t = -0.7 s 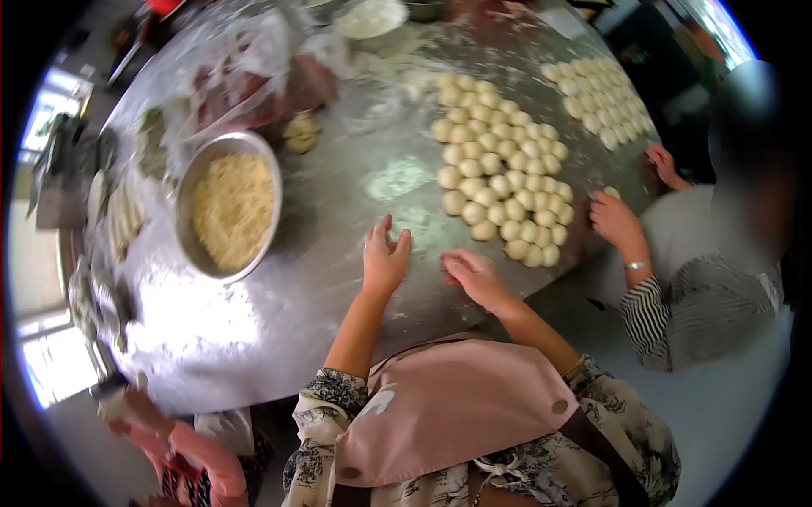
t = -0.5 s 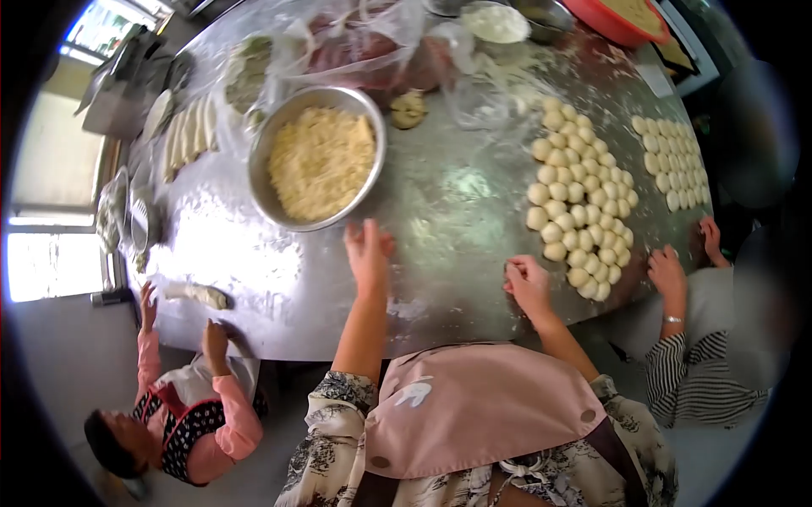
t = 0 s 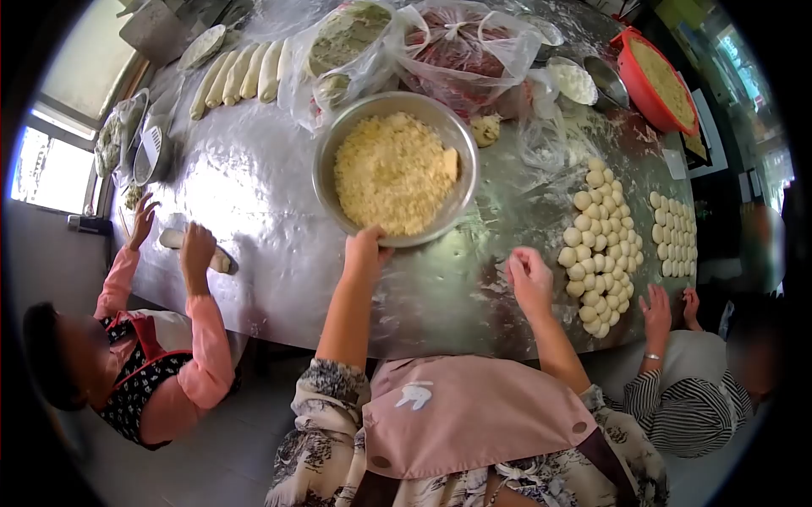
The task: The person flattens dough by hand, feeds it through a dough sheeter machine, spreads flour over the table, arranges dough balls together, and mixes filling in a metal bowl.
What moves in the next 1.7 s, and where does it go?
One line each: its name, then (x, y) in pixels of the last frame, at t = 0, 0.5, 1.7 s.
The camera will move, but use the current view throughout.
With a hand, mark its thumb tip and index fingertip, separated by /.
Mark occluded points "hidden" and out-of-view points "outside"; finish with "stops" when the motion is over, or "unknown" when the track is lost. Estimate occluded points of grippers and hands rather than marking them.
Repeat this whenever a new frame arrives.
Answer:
metal bowl of yellow filling: (396, 169) (401, 251) (398, 253)
left hand: (381, 226)/(378, 229) (334, 262)/(328, 259) (322, 258)/(325, 256)
right hand: (514, 259)/(514, 253) (380, 243)/(378, 212) (341, 262)/(352, 249)

